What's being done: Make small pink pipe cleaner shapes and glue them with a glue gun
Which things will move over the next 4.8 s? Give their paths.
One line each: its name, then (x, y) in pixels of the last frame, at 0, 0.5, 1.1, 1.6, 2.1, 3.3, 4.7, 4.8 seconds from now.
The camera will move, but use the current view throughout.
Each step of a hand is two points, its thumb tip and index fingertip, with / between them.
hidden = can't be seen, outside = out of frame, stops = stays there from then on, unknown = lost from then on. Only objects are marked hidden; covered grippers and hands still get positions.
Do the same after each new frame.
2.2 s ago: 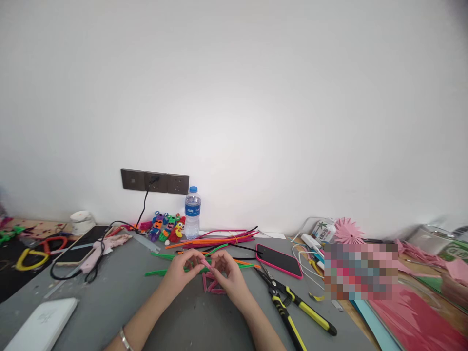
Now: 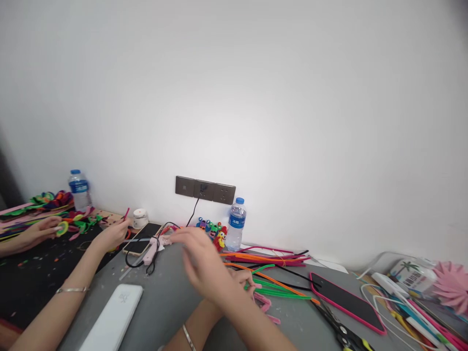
pink hot glue gun: (154, 248) (151, 245) (156, 243) (157, 233) (265, 248) (284, 289) (294, 288) (293, 288)
short folded pink pipe cleaner: (264, 291) (265, 292) hidden hidden hidden (246, 266) (263, 292) (263, 292)
right hand: (184, 251)/(164, 244) (142, 249)/(145, 248) (142, 261)/(144, 259) (152, 256)/(151, 249) (263, 271)/(260, 269) (277, 297)/(267, 295) (275, 296)/(275, 300) (274, 296)/(274, 300)

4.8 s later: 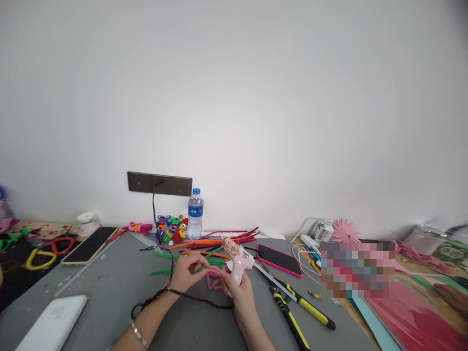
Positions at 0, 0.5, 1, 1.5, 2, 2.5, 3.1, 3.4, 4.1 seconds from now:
pink hot glue gun: (238, 259) (237, 260) (240, 261) (228, 263) (225, 266) (226, 265) stops
short folded pink pipe cleaner: (214, 269) (213, 270) (213, 264) (201, 249) stops
left hand: (208, 267)/(208, 270) (205, 269)/(208, 272) (205, 262)/(205, 265) (194, 248)/(194, 253) (196, 248)/(196, 254) stops
right hand: (222, 270)/(224, 273) (222, 270)/(224, 272) (225, 268)/(225, 265) (223, 271)/(216, 272) (216, 274)/(209, 273) (219, 273)/(211, 275) (220, 271)/(213, 277) (220, 271)/(217, 282) (221, 270)/(222, 284)

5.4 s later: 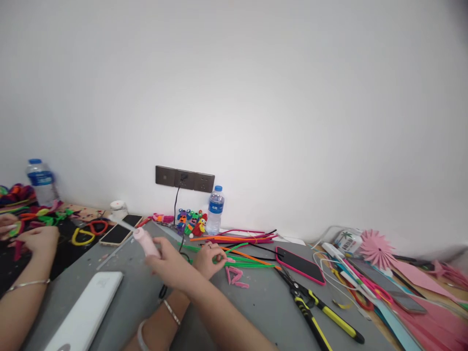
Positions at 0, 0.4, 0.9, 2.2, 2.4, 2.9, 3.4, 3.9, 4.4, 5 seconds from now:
pink hot glue gun: (145, 241) (132, 245) (135, 251) stops
short folded pink pipe cleaner: (242, 285) (242, 285) (242, 285) (249, 257) (250, 258) (253, 258) (251, 249) (250, 248) (245, 253) (241, 255)
right hand: (146, 262)/(149, 243) (124, 264)/(140, 237) (194, 268)/(190, 266) (249, 249)/(248, 248) (251, 251)/(248, 250) (253, 249)/(252, 254) (254, 248)/(253, 253) (253, 250)/(252, 251) (248, 252)/(248, 260) (243, 255)/(245, 264)

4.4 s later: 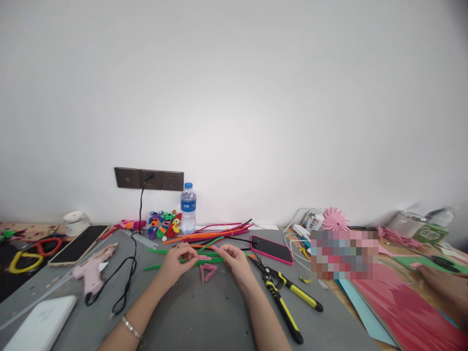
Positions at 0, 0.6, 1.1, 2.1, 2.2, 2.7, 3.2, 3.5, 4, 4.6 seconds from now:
short folded pink pipe cleaner: (216, 250) (213, 253) (210, 256) (208, 260) (207, 260) (207, 263) (207, 265) (206, 265) (207, 266) (206, 250)
right hand: (218, 248)/(220, 256) (213, 253)/(217, 260) (211, 256)/(213, 263) (209, 258)/(212, 264) (209, 259)/(212, 265) (208, 261)/(211, 268) (208, 263)/(211, 270) (208, 263)/(211, 269) (208, 264)/(211, 270) (217, 247)/(214, 247)

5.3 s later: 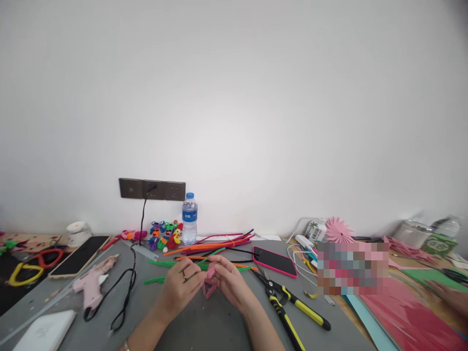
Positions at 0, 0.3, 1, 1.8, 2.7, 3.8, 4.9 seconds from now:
right hand: (216, 265)/(211, 259) (215, 267)/(211, 259) (214, 270)/(211, 258) (212, 269)/(213, 256) (209, 271)/(209, 262) (212, 270)/(211, 269) (212, 271)/(212, 272)

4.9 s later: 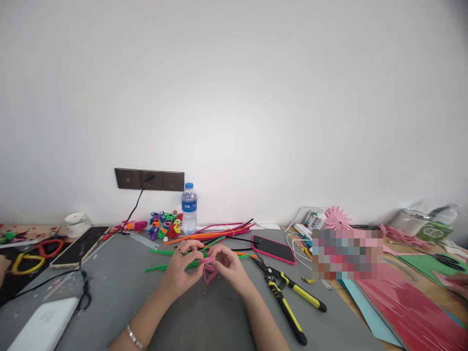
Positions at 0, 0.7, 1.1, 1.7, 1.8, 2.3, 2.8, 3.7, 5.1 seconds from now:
left hand: (199, 260)/(203, 264) (198, 261)/(203, 265) (200, 261)/(204, 260) (200, 262)/(203, 264) (199, 261)/(203, 264) (200, 259)/(203, 263) (201, 257)/(202, 257) (198, 257)/(202, 259) (198, 255)/(202, 254)

